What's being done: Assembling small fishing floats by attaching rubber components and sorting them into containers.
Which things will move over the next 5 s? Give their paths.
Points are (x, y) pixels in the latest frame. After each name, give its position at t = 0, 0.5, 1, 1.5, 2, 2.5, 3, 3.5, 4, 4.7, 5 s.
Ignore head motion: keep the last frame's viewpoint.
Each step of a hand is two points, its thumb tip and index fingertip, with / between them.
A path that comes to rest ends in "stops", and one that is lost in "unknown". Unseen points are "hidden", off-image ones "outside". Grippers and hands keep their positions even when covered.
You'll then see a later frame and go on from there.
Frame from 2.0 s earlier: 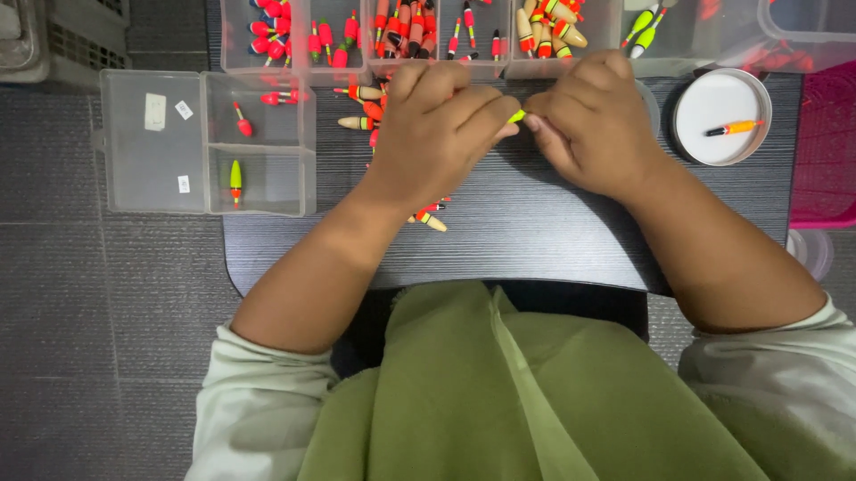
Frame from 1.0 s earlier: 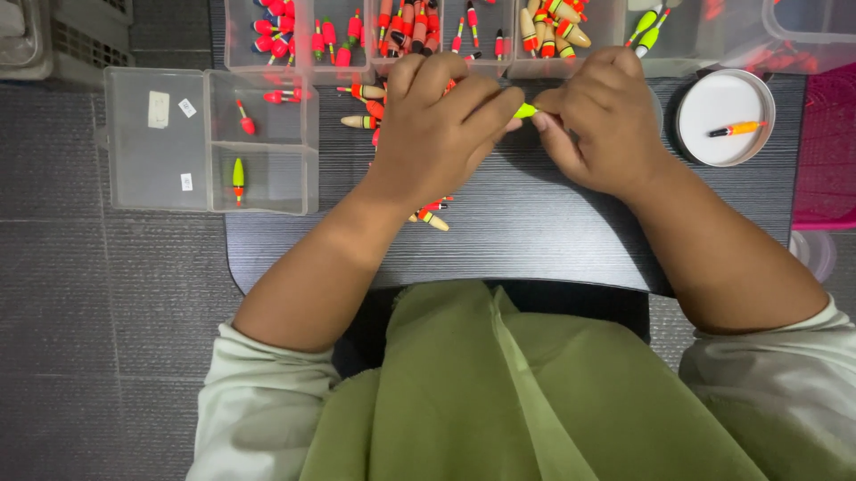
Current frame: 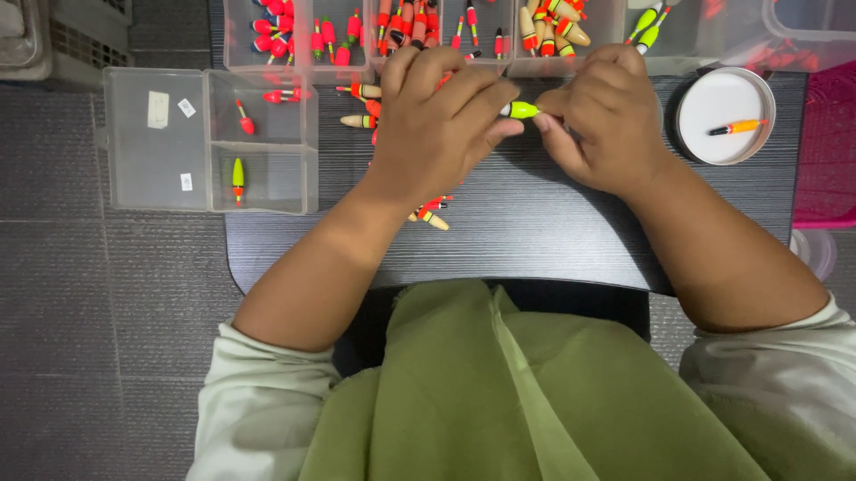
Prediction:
neon green fishing float: (520, 110) (519, 109) (579, 72) (645, 31) stops
round pink-red fishing float: hidden hidden (478, 140) (504, 122) (525, 114) (526, 108) (524, 107) (524, 113) (527, 114) (341, 14) (349, 33)
left hand: (524, 119)/(514, 87) (516, 109)/(509, 91) (480, 136)/(485, 121) (506, 123)/(506, 113) (513, 124)/(511, 114) (508, 111)/(510, 101) (505, 110)/(510, 95) (504, 113)/(509, 97) (504, 117)/(510, 99) (329, 45)/(334, 53) (353, 58)/(330, 13)
right hand: (538, 112)/(542, 110) (536, 111)/(541, 108) (657, 15)/(674, 54) (574, 79)/(595, 79) (521, 117)/(545, 105) (516, 125)/(534, 86) (515, 123)/(535, 87) (517, 119)/(535, 99) (519, 121)/(538, 102) (523, 125)/(532, 94) (526, 120)/(533, 98)

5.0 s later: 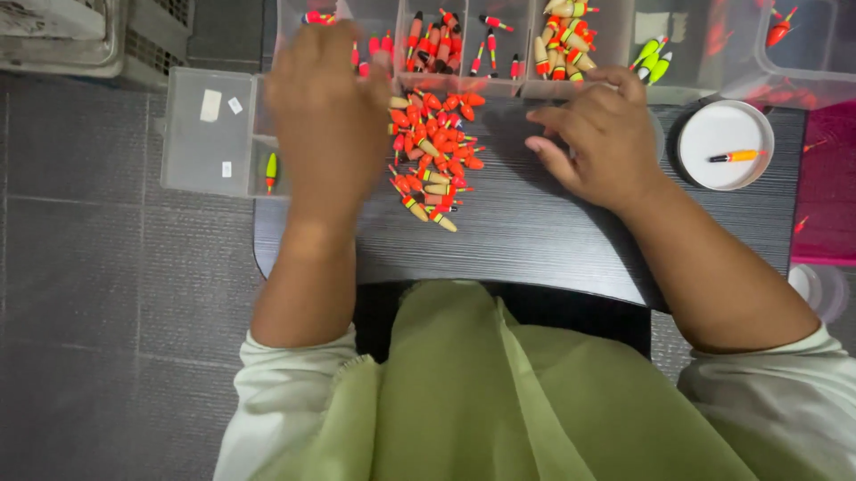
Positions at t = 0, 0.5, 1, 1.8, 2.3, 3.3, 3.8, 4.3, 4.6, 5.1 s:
round pink-red fishing float: (377, 51) (385, 72) stops
pile of orange and tan floats: (432, 151) (437, 148) (477, 151) (495, 171) (505, 168) stops
tan float with orange band: hidden hidden hidden hidden (529, 141) (521, 137) (537, 134) (541, 134) (550, 123) hidden
left hand: (378, 71)/(361, 31) (444, 147)/(397, 103) (500, 155)/(458, 113) (510, 150)/(508, 126) (504, 145)/(506, 137) (506, 141)/(505, 136) (522, 136)/(524, 130) (524, 136)/(530, 127) (523, 129)/(528, 109) (506, 127)/(528, 113)
right hand: (529, 136)/(536, 116) (523, 135)/(528, 116) (515, 150)/(516, 139) (516, 180)/(525, 162) (531, 143)/(543, 132) (533, 137)/(536, 130) (548, 132)/(554, 135) (539, 141)/(550, 122) (552, 130)/(563, 109) (521, 170)/(535, 153)

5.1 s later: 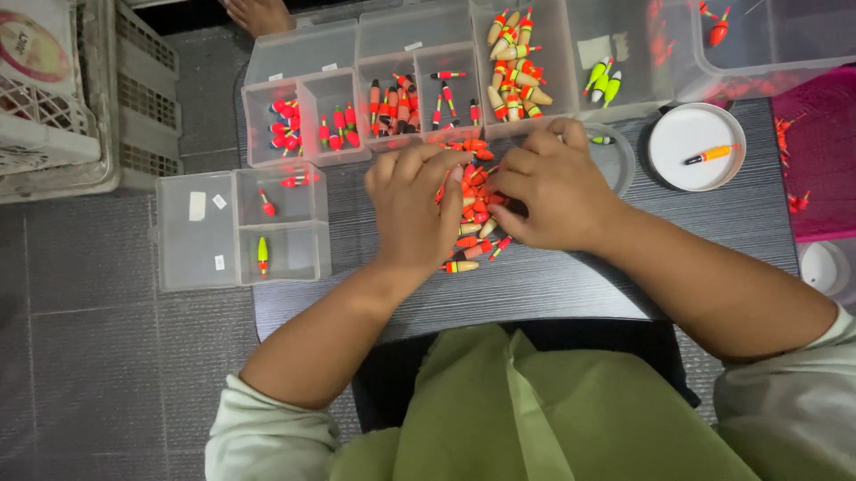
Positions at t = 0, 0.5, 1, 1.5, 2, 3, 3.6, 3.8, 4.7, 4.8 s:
orange fishing float: hidden (490, 185) (491, 181) (493, 180) (495, 184) (585, 91) hidden hidden hidden hidden
tan float with orange band: hidden hidden (487, 226) (487, 226) (487, 226) (487, 226) (487, 226) (484, 217) (489, 192) (489, 191)
left hand: (458, 171)/(474, 155) (475, 179)/(482, 168) (478, 182)/(476, 183) (479, 182)/(478, 184) (481, 184)/(479, 185) (478, 187)/(476, 154) (462, 174)/(471, 147) (475, 180)/(482, 154) (486, 189)/(482, 191) (488, 189)/(482, 189)
right hand: (486, 206)/(496, 188) (487, 192)/(499, 173) (490, 182)/(492, 169) (487, 190)/(492, 165) (486, 194)/(492, 168) (573, 103)/(596, 94) (504, 214)/(513, 198) (497, 213)/(506, 199) (502, 197)/(513, 190) (504, 195)/(512, 188)

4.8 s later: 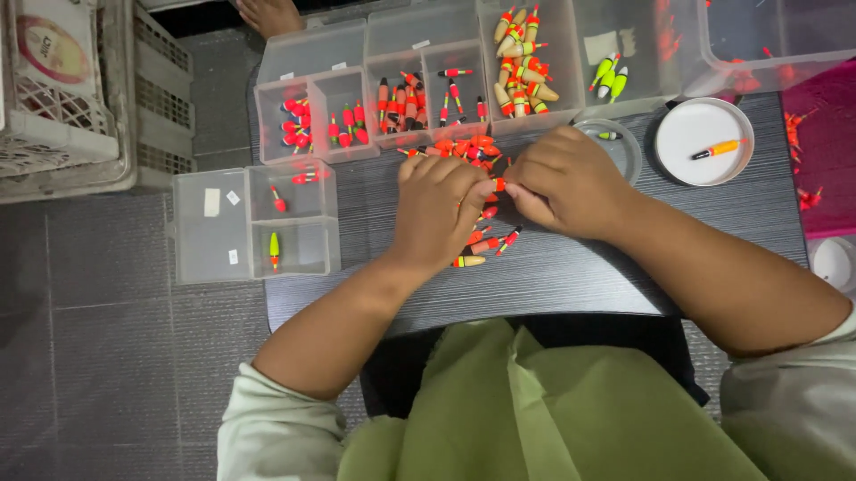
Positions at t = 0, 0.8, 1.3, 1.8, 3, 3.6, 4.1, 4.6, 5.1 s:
left hand: (493, 184)/(488, 185) (487, 179)/(493, 166) (485, 177)/(494, 164) (485, 179)/(490, 164) (495, 186)/(493, 161) (487, 181)/(492, 176) stops
right hand: (509, 191)/(518, 184) (513, 180)/(514, 170) (514, 176)/(511, 164) (512, 176)/(508, 166) (501, 179)/(510, 161) stops

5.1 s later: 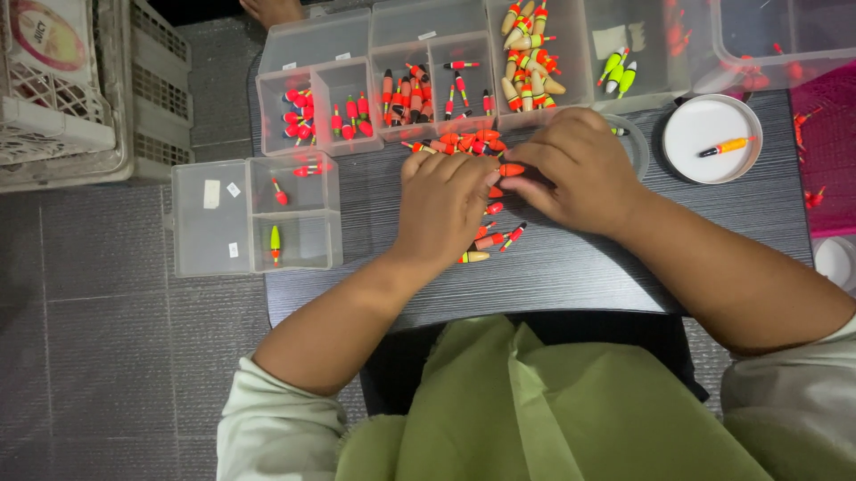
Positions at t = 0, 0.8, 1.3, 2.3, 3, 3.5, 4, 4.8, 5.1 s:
orange fishing float: (511, 170) (511, 172) (512, 173) (715, 14) (739, 47) hidden hidden hidden hidden
left hand: (494, 176)/(498, 168) (494, 175)/(498, 167) (493, 176)/(501, 166) (485, 170)/(485, 149) (478, 166)/(488, 146) (492, 179)/(494, 170) stops
right hand: (506, 183)/(510, 154) (504, 185)/(509, 158) (506, 184)/(510, 160) (700, 30)/(724, 29) (498, 202)/(491, 194) (506, 189)/(497, 173) (506, 176)/(506, 154) stops

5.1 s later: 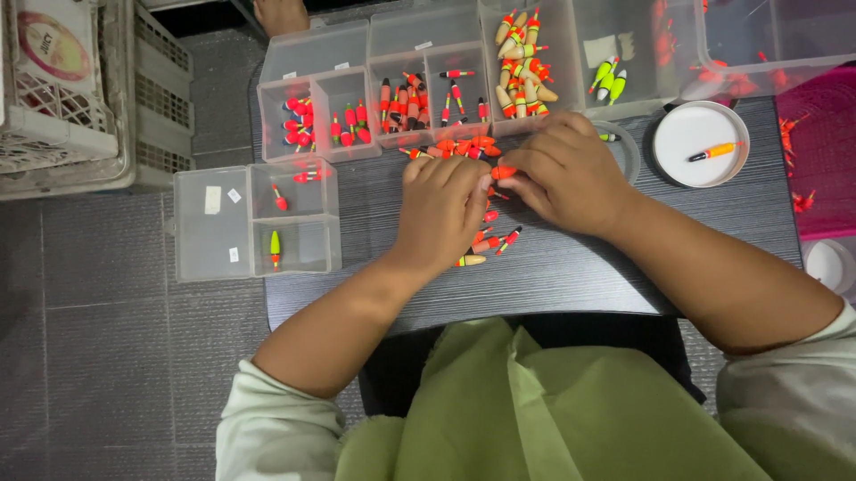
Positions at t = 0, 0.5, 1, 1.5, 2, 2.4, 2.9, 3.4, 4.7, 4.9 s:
left hand: (487, 177)/(491, 173) (490, 181)/(493, 176) (489, 181)/(493, 177) (487, 179)/(490, 176) (488, 177)/(490, 174) (489, 178)/(492, 173) (490, 178)/(490, 170) (480, 175)/(483, 164) (500, 187)/(488, 181) (503, 188)/(490, 177)
right hand: (500, 183)/(503, 158) (499, 189)/(507, 163) (499, 188)/(505, 165) (498, 189)/(502, 161) (502, 185)/(504, 160) (501, 187)/(505, 162) (506, 180)/(510, 154) (735, 4)/outside (507, 189)/(505, 174) (508, 186)/(508, 173)

